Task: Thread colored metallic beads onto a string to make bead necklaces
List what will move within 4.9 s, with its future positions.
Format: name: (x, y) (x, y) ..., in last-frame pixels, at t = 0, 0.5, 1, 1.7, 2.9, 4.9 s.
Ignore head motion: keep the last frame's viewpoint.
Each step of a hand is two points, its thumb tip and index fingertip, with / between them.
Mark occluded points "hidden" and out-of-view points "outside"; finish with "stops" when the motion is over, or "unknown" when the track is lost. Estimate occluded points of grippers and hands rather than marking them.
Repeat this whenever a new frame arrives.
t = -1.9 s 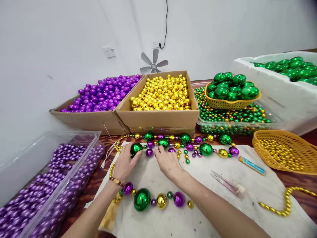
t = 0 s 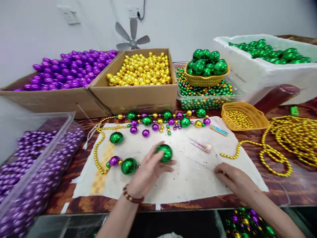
large green metallic bead: (164, 154) (172, 143) (167, 138) (197, 162) (172, 137) (180, 149)
long threading needle: (201, 163) (197, 165) (185, 169) (206, 132) (182, 173) (180, 173)
left hand: (164, 151)/(166, 143) (168, 137)/(172, 137) (163, 131)/(167, 133) (196, 166)/(193, 147) (172, 136)/(170, 126) (184, 151)/(178, 136)
right hand: (219, 173)/(217, 177) (208, 182)/(206, 184) (201, 190)/(197, 193) (203, 144)/(203, 147) (196, 194)/(189, 195) (185, 179)/(180, 185)

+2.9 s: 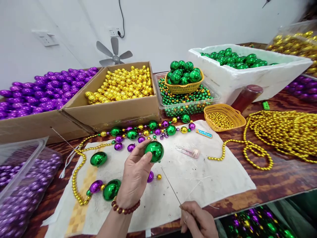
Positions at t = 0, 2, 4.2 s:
large green metallic bead: (154, 151) (160, 164) (155, 164)
left hand: (150, 152)/(150, 141) (162, 168)/(156, 152) (157, 168)/(149, 152)
right hand: (185, 211)/(180, 213) (172, 196)/(168, 203) unknown

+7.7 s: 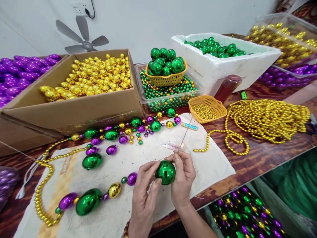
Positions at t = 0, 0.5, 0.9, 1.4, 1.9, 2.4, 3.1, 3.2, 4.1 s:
large green metallic bead: (165, 173) (152, 166) (127, 153) (128, 152) (144, 166) (150, 173) (166, 166) (168, 168) (166, 174)
long threading needle: (186, 134) (178, 143) (166, 160) (153, 179) (157, 184) (159, 168) (161, 151) (161, 151) (154, 159)
left hand: (158, 179)/(159, 163) (153, 177)/(150, 160) (123, 157)/(121, 141) (123, 156)/(122, 141) (141, 175)/(135, 156) (148, 183)/(144, 161) (145, 138)/(148, 137) (146, 136)/(150, 137) (141, 144)/(145, 141)
right hand: (177, 156)/(175, 156) (179, 167)/(175, 166) unknown

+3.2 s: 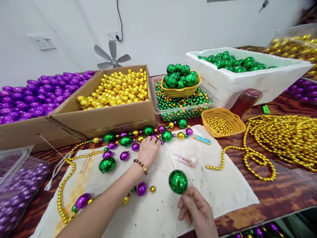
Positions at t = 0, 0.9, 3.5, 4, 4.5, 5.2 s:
large green metallic bead: (178, 182) (177, 187) hidden (160, 195) stops
long threading needle: (172, 163) (165, 170) hidden hidden (194, 170) (192, 171)
small purple metallic bead: hidden (156, 155) hidden (176, 188) stops
partly strung bead necklace: (85, 201) (85, 201) (93, 214) (102, 209) stops
left hand: (158, 144)/(161, 146) (154, 153)/(158, 150) (181, 192)/(178, 192) (144, 156)/(147, 154) (146, 157)/(149, 158) (130, 153)/(127, 150)
right hand: (184, 193)/(183, 200) (186, 201)/(187, 213) unknown

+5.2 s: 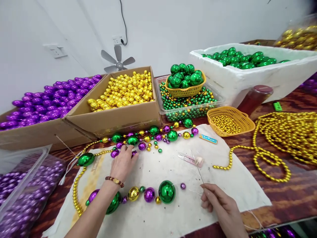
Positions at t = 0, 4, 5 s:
long threading needle: (199, 170) (190, 181) (187, 182)
left hand: (137, 152)/(134, 149) (170, 154)/(173, 148) (170, 151)/(172, 146)
right hand: (207, 191)/(201, 188) (208, 207)/(199, 202) (205, 211)/(196, 205)

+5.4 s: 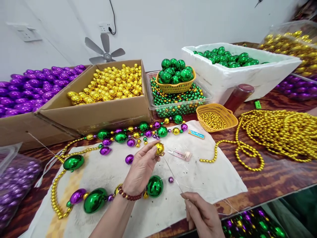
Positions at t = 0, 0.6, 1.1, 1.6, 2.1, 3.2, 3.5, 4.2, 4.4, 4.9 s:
long threading needle: (173, 175) (172, 175) (172, 176) (173, 175) (172, 175) (174, 176) (175, 176) (175, 169) (175, 171) (171, 169)
medium gold metallic bead: (159, 148) (158, 148) (160, 148) (158, 145) (159, 145) (168, 155) (166, 154) (165, 151) (165, 151) (160, 149)
left hand: (157, 148)/(160, 141) (156, 148)/(158, 141) (157, 147)/(160, 141) (155, 143)/(158, 143) (158, 143)/(159, 143) (168, 158)/(168, 148) (166, 155)/(167, 148) (168, 154)/(163, 143) (168, 153)/(166, 144) (169, 152)/(163, 140)
right hand: (188, 201)/(180, 196) (186, 200)/(179, 196) (185, 198)/(179, 196) (184, 196)/(176, 197) (183, 195)/(177, 195) (181, 188)/(175, 193) (182, 189)/(175, 194) (184, 180)/(179, 187) (183, 181)/(178, 188) (179, 176)/(174, 182)

